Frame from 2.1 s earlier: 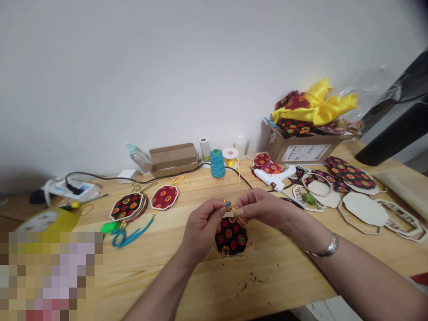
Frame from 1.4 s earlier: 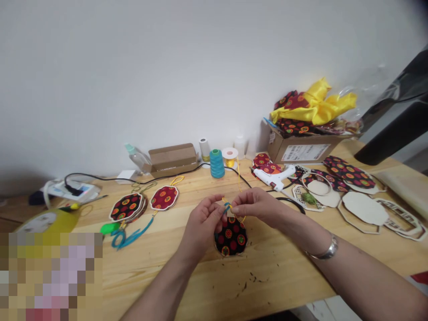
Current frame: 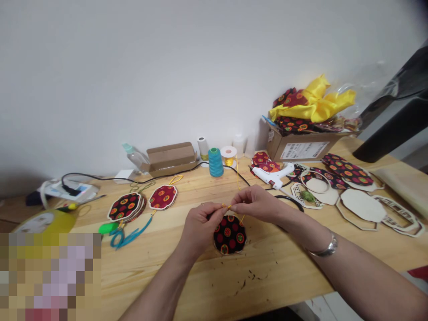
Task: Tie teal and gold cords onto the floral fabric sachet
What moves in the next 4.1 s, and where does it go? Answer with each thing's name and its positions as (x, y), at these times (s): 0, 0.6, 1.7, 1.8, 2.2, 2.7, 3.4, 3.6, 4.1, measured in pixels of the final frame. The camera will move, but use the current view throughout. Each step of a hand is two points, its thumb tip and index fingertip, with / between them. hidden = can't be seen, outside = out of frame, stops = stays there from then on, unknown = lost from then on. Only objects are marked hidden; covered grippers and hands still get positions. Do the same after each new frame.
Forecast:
teal tassel with gold cord loop: (226, 208) (218, 203) (213, 198) (213, 197) (222, 203) (221, 202) (218, 203) (219, 203) (227, 210)
large black scissors: (288, 200) (274, 208) (260, 213) (258, 214) (253, 214) (252, 214) (261, 198) (276, 198) (281, 198)
left hand: (227, 209)/(231, 209) (220, 203)/(223, 203) (213, 198)/(216, 199) (213, 197)/(216, 199) (222, 203)/(226, 205) (222, 203)/(226, 204) (220, 201)/(224, 202) (220, 202)/(224, 203) (231, 210)/(234, 217)
right hand: (230, 208)/(232, 213) (278, 212)/(279, 213) unknown

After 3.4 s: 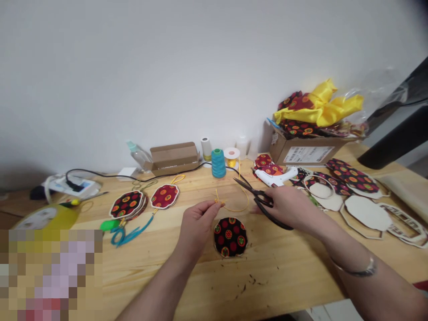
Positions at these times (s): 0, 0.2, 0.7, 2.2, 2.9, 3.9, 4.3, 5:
teal tassel with gold cord loop: (221, 204) (221, 204) (229, 212) (224, 209) (226, 207) stops
large black scissors: (264, 202) (280, 201) (285, 201) stops
left hand: (223, 203)/(226, 204) (223, 203)/(226, 205) (234, 212)/(236, 220) (223, 204)/(221, 214) (228, 208)/(234, 208) stops
right hand: (252, 207)/(270, 209) (282, 205)/(290, 206) (233, 200)/(230, 202) (230, 208)/(226, 209) (228, 206)/(231, 209) (227, 206)/(229, 207) stops

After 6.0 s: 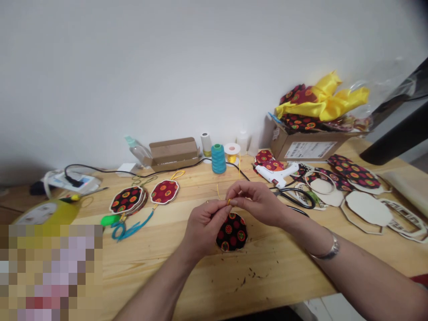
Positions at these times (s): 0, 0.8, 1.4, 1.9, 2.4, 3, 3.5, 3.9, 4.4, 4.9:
left hand: (231, 208)/(237, 205) (228, 206)/(233, 202) (231, 207)/(236, 205) (230, 210)/(238, 207) (229, 212)/(235, 207) (225, 209)/(231, 205) (229, 207)/(234, 205) (230, 206)/(235, 202) (230, 208)/(234, 203) (224, 201)/(228, 207)

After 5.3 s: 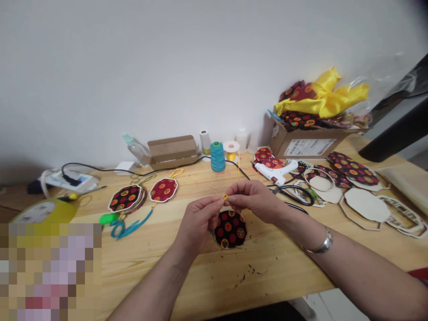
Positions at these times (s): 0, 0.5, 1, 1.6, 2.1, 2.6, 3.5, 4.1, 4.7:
right hand: (227, 201)/(227, 201) (229, 199)/(226, 201) (233, 191)/(231, 194) (228, 191)/(227, 199) (228, 192)/(234, 199) (230, 190)/(238, 197) (228, 195)/(236, 201) (229, 192)/(237, 197) (229, 191)/(233, 196)

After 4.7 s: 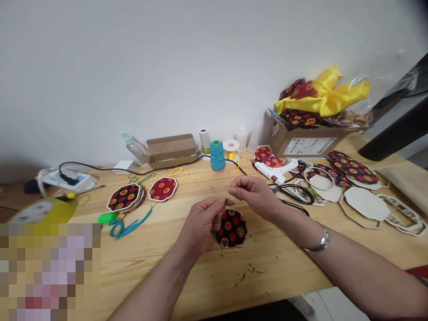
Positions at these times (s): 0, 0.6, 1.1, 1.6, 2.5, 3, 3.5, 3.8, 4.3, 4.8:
teal tassel with gold cord loop: (227, 199) (226, 195) (225, 195) (225, 196) (236, 182) (238, 183) (229, 196) (230, 196) (205, 200) (218, 226)
left hand: (226, 197)/(232, 204) (228, 198)/(227, 198) (225, 198)/(227, 198) (225, 198)/(228, 200) (217, 190)/(225, 194) (203, 187)/(201, 178) (228, 203)/(231, 191) (229, 203)/(233, 201) (209, 204)/(211, 213) (219, 229)/(227, 247)
right hand: (229, 190)/(233, 195) (229, 191)/(229, 191) (229, 191)/(227, 189) (225, 197)/(225, 196) (242, 171)/(248, 179) (241, 173)/(246, 178) (229, 197)/(228, 196) (229, 195)/(227, 198) (228, 224)/(208, 215) (225, 155)/(220, 162)

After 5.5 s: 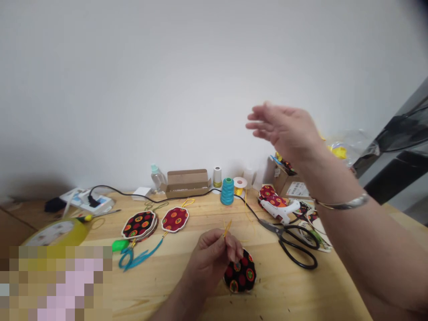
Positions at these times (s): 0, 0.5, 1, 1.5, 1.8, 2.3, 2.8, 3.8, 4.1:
teal tassel with gold cord loop: (225, 235) (220, 228) (236, 230) (243, 234) (241, 236) (240, 236) (221, 229) (232, 226) (240, 231)
left hand: (227, 238)/(231, 251) (222, 222)/(224, 222) (237, 231)/(244, 236) (235, 226)/(246, 231) (243, 233)/(247, 232) (243, 234)/(246, 235) (211, 216)/(215, 213) (234, 227)/(236, 228) (242, 235)/(244, 236)
right hand: (262, 102)/(255, 112) (281, 257)/(267, 250) (238, 226)/(234, 226) (243, 223)/(244, 228) (241, 229)/(243, 234) (242, 222)/(238, 230) (240, 255)/(238, 264) (249, 217)/(242, 216) (240, 230)/(241, 234)

